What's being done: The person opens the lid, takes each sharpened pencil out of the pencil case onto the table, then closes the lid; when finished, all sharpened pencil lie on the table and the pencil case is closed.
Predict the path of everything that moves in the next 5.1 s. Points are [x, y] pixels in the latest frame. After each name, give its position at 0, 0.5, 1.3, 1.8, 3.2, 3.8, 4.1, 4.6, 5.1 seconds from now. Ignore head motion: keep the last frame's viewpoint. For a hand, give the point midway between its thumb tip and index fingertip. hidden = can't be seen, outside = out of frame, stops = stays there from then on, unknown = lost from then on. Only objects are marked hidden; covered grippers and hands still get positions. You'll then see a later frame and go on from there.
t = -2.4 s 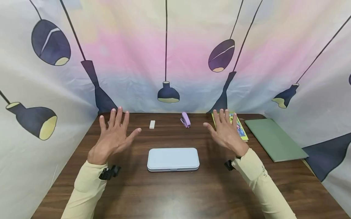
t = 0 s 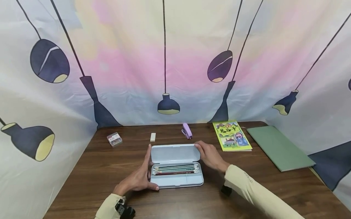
red pencil: [175, 173] [175, 173] [177, 174] [178, 175] [219, 147] [224, 166] [225, 166] [235, 166] [235, 166]
right hand: [190, 147] [189, 148] [187, 175] [187, 175] [225, 152] [234, 167] [230, 165] [190, 169] [188, 177]

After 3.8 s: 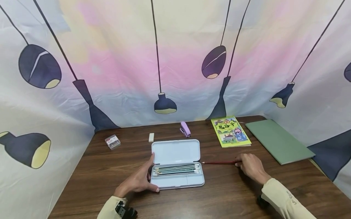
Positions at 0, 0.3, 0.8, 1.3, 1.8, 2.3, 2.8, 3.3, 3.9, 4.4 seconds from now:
dark blue pencil: hidden hidden hidden hidden hidden [176, 173] [177, 174] [187, 154] [216, 148] [226, 157]
right hand: [233, 163] [229, 161] [189, 168] [187, 175] [188, 173] [187, 172] [188, 169] [197, 156] [224, 153] [235, 161]

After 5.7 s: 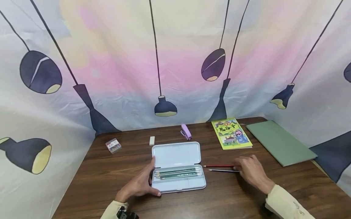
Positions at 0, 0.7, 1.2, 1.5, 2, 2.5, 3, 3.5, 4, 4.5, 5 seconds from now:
teal pencil: hidden hidden [176, 177] [177, 176] [180, 177] [188, 163] [200, 152] [218, 150] [227, 160] [232, 174] [230, 175]
right hand: [229, 166] [185, 178] [188, 176] [187, 176] [190, 174] [194, 163] [208, 156] [224, 155] [234, 165] [240, 174] [231, 170]

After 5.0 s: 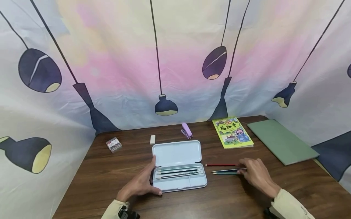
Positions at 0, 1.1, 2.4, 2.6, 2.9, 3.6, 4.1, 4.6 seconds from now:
dark green pencil: hidden [177, 176] [193, 150] [200, 150] [214, 148] [229, 165] [231, 178] [230, 180]
right hand: [232, 169] [189, 176] [204, 154] [210, 154] [222, 154] [244, 168] [246, 180] [243, 179]

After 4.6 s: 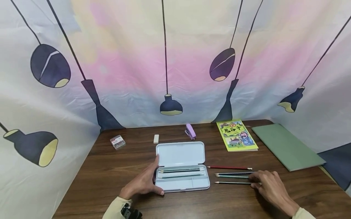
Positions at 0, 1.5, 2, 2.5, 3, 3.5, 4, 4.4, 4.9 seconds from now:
dark green pencil: [236, 183] [238, 185] [238, 185] [238, 185] [238, 185] [238, 185] [238, 185] [238, 185] [232, 190]
teal pencil: hidden hidden [180, 173] [185, 160] [199, 156] [224, 158] [235, 179] [236, 183] [236, 185]
right hand: [247, 182] [191, 177] [192, 173] [199, 163] [209, 160] [233, 163] [247, 183] [248, 186] [248, 190]

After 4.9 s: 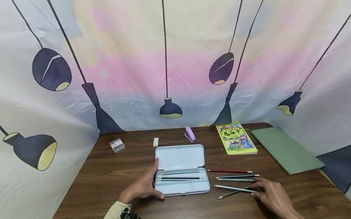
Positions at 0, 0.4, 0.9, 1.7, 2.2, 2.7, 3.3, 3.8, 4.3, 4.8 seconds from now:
teal pencil: hidden hidden hidden hidden hidden [180, 178] [181, 172] [192, 158] [211, 156] [233, 172]
right hand: [248, 193] [251, 195] [247, 196] [225, 183] [191, 177] [191, 180] [193, 173] [204, 163] [221, 162] [244, 178]

